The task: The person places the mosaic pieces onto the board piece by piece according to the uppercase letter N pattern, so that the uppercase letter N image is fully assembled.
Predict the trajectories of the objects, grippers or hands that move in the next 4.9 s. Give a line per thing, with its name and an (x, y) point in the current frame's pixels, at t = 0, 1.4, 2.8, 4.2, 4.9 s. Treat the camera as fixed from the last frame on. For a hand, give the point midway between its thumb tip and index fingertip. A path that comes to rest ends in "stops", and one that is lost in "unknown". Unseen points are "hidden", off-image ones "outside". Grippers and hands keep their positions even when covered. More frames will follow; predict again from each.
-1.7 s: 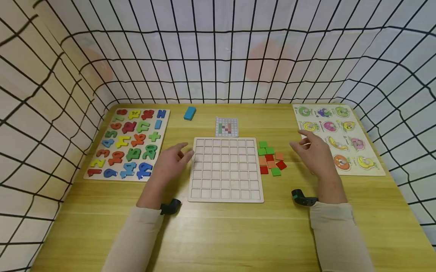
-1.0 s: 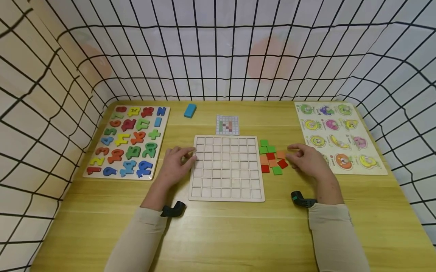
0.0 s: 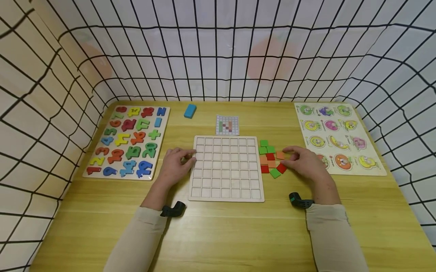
orange square tile: (281, 156) (280, 155) (238, 157) (234, 157) (234, 157)
right hand: (284, 156) (283, 155) (242, 157) (242, 154) (276, 155)

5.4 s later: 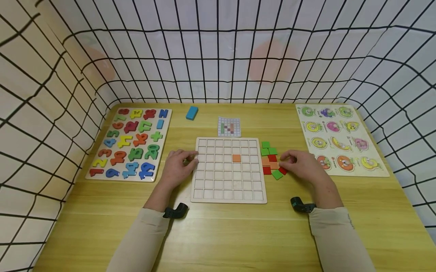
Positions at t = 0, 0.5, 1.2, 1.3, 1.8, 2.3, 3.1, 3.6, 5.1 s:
orange square tile: (275, 165) (275, 165) (274, 164) (273, 164) (273, 164) (274, 165) (274, 164) (274, 165) (248, 166)
right hand: (282, 162) (276, 164) (277, 162) (278, 163) (278, 165) (276, 165) (276, 165) (276, 166) (251, 167)

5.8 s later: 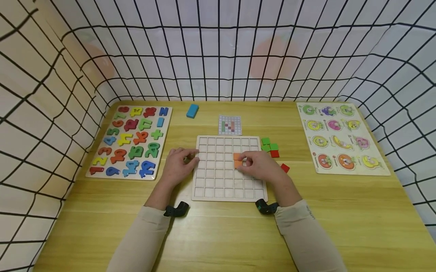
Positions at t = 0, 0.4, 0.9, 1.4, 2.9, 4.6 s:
right hand: (241, 165) (240, 165) (240, 165) (243, 163) (274, 161) (268, 160)

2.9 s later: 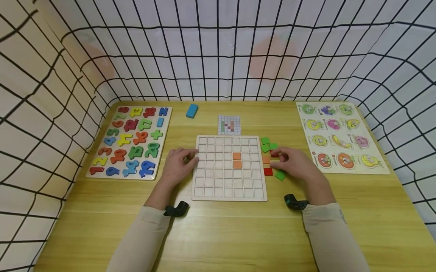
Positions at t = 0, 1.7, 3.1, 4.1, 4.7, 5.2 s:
orange square tile: (266, 159) (266, 160) (262, 160) (240, 173) stops
right hand: (273, 160) (267, 160) (263, 161) (243, 174) (240, 174) (248, 168)

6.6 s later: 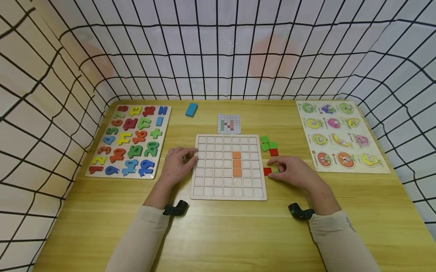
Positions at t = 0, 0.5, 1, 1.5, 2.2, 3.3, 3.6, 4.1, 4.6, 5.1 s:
red square tile: (267, 172) (267, 171) (267, 171) (267, 172) (255, 176) (237, 182) stops
right hand: (270, 171) (270, 172) (270, 172) (271, 173) (260, 179) (247, 180) (264, 170) (290, 168) (286, 169) (286, 167)

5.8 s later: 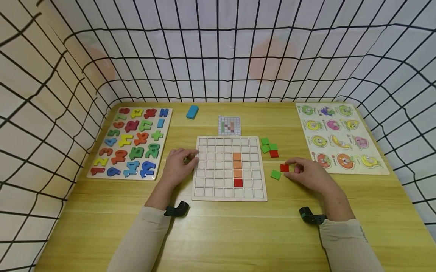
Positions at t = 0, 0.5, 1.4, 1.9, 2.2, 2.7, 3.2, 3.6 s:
red square tile: (284, 168) (284, 168) (257, 171) (236, 174) (230, 174) stops
right hand: (287, 169) (287, 169) (260, 173) (239, 176) (233, 175) (232, 175) (243, 162) (265, 154)

